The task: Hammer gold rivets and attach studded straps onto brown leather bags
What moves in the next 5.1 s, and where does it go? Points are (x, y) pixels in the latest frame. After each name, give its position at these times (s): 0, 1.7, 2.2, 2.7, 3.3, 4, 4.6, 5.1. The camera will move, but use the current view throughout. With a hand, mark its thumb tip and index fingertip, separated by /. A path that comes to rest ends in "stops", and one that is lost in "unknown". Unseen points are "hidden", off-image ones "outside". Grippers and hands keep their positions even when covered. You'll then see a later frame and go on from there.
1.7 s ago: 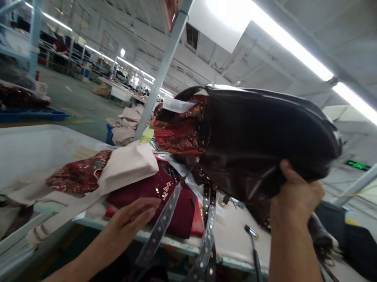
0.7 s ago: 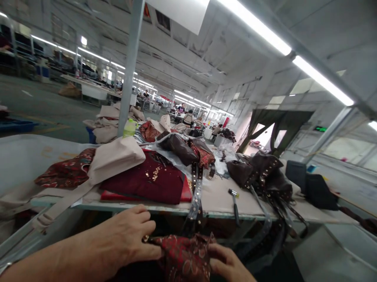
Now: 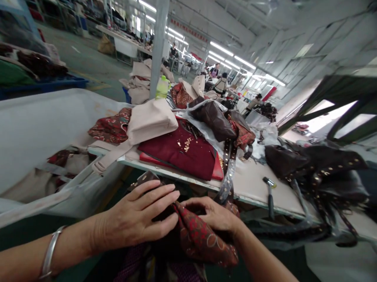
brown leather bag with studded straps: (183, 231) (177, 184) (173, 188) (167, 194) (158, 219) (164, 225) (179, 212) (193, 192)
brown leather zipper pull strip: hidden hidden (192, 134) (188, 145) (167, 195) (196, 211) hidden hidden
right hand: (186, 222)/(177, 209) (194, 195)/(186, 189) (191, 136)/(194, 135) (190, 149)/(190, 155) (176, 197)/(176, 204) (203, 215)/(200, 217) (202, 213)/(196, 211) (212, 169)/(208, 169)

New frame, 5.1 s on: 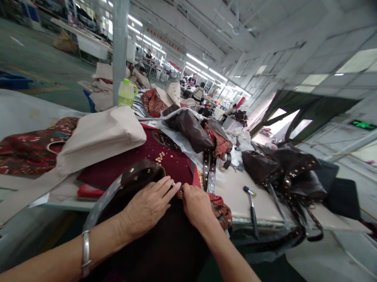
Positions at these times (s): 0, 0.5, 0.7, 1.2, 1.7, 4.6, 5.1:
brown leather bag with studded straps: (162, 235) (171, 223) (173, 224) (169, 232) (163, 236) hidden hidden
small black-handled hammer: (252, 209) (252, 209) (252, 204) (242, 193) (191, 191) (247, 207) (247, 207)
right hand: (188, 193)/(184, 193) (236, 194)/(239, 190) (248, 207)/(253, 205) (238, 205)/(242, 195) (197, 205)/(192, 189) (200, 180)/(200, 180) (202, 182)/(199, 181)

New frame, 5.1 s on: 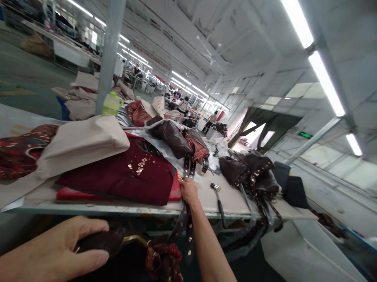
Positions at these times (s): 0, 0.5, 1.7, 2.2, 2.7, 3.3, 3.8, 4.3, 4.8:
brown leather bag with studded straps: hidden (109, 277) outside outside outside outside outside (171, 281) (165, 272)
right hand: (182, 184)/(180, 184) (183, 185)/(182, 188) (104, 248)/(102, 245) (118, 276)/(104, 274) outside/(174, 244) outside/(199, 280) (162, 184)/(159, 182) (132, 168)/(132, 167) (138, 178)/(137, 179)

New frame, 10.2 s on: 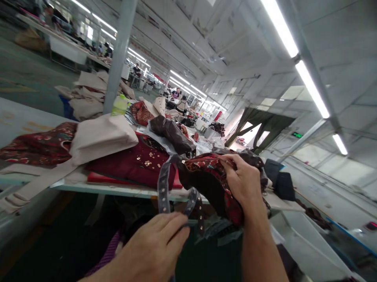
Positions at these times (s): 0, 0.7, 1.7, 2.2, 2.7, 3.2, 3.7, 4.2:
brown leather bag with studded straps: (211, 184) (148, 241) (135, 197) (129, 209) (121, 225) (110, 246) (104, 259) (129, 254)
brown leather zipper pull strip: hidden hidden hidden (158, 149) (152, 159) (127, 210) (127, 220) (153, 229)
left hand: (176, 240)/(187, 229) (131, 232)/(127, 236) unknown
right hand: (224, 161)/(221, 159) (170, 206)/(162, 203) (154, 188)/(149, 187) (160, 151)/(161, 151) (155, 160)/(156, 167) (134, 209)/(143, 221) (136, 221)/(145, 233) (159, 227)/(167, 234)

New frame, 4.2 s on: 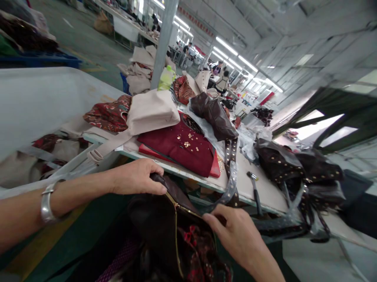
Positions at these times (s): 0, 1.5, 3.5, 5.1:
brown leather bag with studded straps: (174, 235) (202, 188) hidden hidden
small black-handled hammer: (255, 192) (255, 192) (268, 193) (263, 192)
brown leather zipper pull strip: (193, 215) (213, 171) hidden hidden
left hand: (164, 191)/(153, 191) (197, 173)/(205, 166) unknown
right hand: (201, 217)/(208, 226) (255, 196)/(258, 194) (258, 186)/(260, 182) (230, 176)/(226, 174)

